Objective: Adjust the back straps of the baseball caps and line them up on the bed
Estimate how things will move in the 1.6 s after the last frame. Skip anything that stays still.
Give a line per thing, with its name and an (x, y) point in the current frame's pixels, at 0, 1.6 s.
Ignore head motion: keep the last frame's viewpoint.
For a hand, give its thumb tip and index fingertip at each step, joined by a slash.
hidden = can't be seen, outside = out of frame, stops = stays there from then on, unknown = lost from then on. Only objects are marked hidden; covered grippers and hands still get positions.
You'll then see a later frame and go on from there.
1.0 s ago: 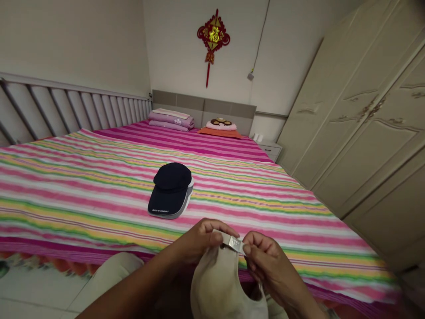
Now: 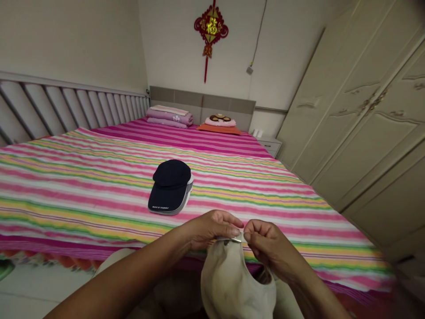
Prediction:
beige baseball cap: (230, 284) (242, 253)
left hand: (239, 234)/(238, 230) (220, 198)/(220, 204)
right hand: (242, 233)/(250, 241) (276, 221)/(269, 217)

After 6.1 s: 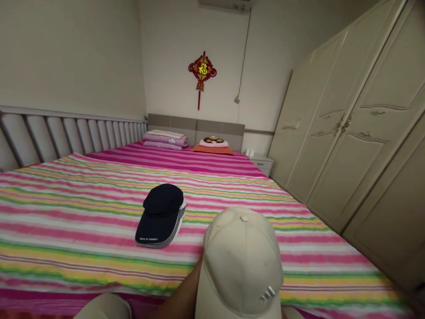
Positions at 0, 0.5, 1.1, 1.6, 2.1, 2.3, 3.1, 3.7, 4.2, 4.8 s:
beige baseball cap: (241, 263) (245, 268) (222, 260) (235, 249) (239, 247) (240, 248) (256, 240) (288, 227) (285, 213) (280, 218)
left hand: (207, 257)/(222, 254) (205, 226)/(226, 221) (200, 219)/(218, 215) (215, 230)/(231, 232) (222, 231)/(227, 225) (222, 231)/(224, 225) (228, 241)/(229, 237) (236, 258)/(238, 258) (236, 267)/(233, 269) (236, 270)/(232, 270)

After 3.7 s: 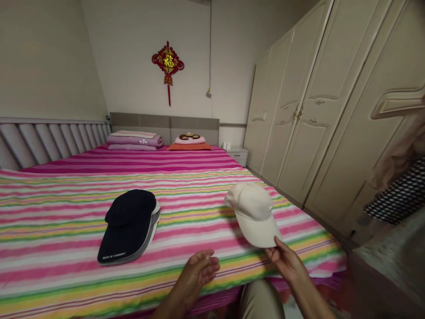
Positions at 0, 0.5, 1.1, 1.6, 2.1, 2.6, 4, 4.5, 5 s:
beige baseball cap: (254, 212) (254, 199) (249, 205) (245, 210) stops
navy baseball cap: (128, 223) (128, 223) (128, 223) (128, 223) (128, 223) (128, 223) (184, 238) (189, 271) (195, 281)
left hand: (208, 253)/(211, 252) (210, 261)/(209, 263) (210, 264)/(209, 264) (205, 264)/(204, 263) (128, 261)/(126, 264) (111, 264)/(111, 267) (164, 285)/(166, 273) (154, 273)/(162, 251) (145, 287)/(165, 255)
right hand: (270, 237)/(271, 229) (267, 216)/(265, 212) unknown

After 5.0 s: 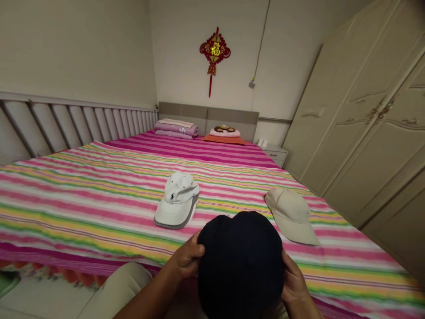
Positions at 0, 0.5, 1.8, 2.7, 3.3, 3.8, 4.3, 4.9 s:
navy baseball cap: (240, 264) (242, 268) (237, 296) (231, 298) (232, 301) (231, 300) (232, 301) (235, 313)
left hand: (205, 252)/(217, 232) (206, 244)/(217, 230) (246, 255)/(248, 237) (235, 235)/(236, 232) (232, 235)/(233, 231) (233, 239)/(233, 232) (238, 243)/(238, 236) (242, 250)/(243, 243)
right hand: (278, 246)/(267, 242) (282, 266)/(272, 253) (292, 246)/(281, 257) (261, 236)/(254, 250) (248, 245)/(254, 258) (246, 246)/(253, 258) (245, 244)/(250, 259) (247, 249)/(256, 253)

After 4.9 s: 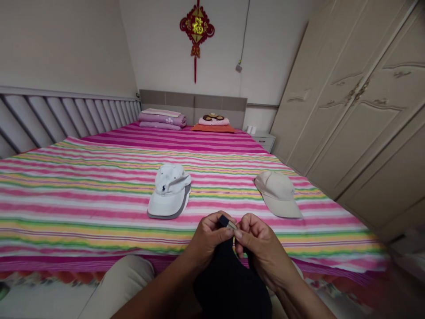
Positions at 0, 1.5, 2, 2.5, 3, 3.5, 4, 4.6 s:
left hand: (233, 230)/(233, 223) (230, 228)/(228, 220) (235, 233)/(230, 223) (231, 238)/(231, 225) (233, 240)/(229, 224) (218, 218)/(226, 233) (224, 227)/(228, 238) (217, 216)/(226, 238)
right hand: (237, 228)/(245, 231) (234, 228)/(236, 236) (234, 228)/(238, 233) (234, 231)/(240, 230) (232, 230)/(238, 230) (230, 232)/(240, 230) (231, 237)/(239, 232) (234, 238)/(239, 233)

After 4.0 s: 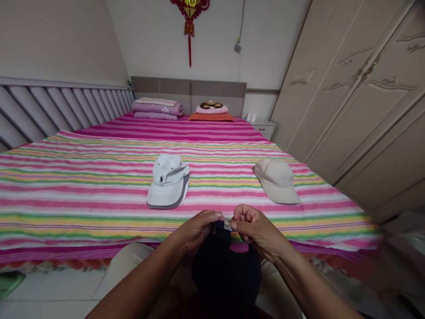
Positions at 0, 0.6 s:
left hand: (222, 215)/(226, 225) (215, 205)/(224, 225)

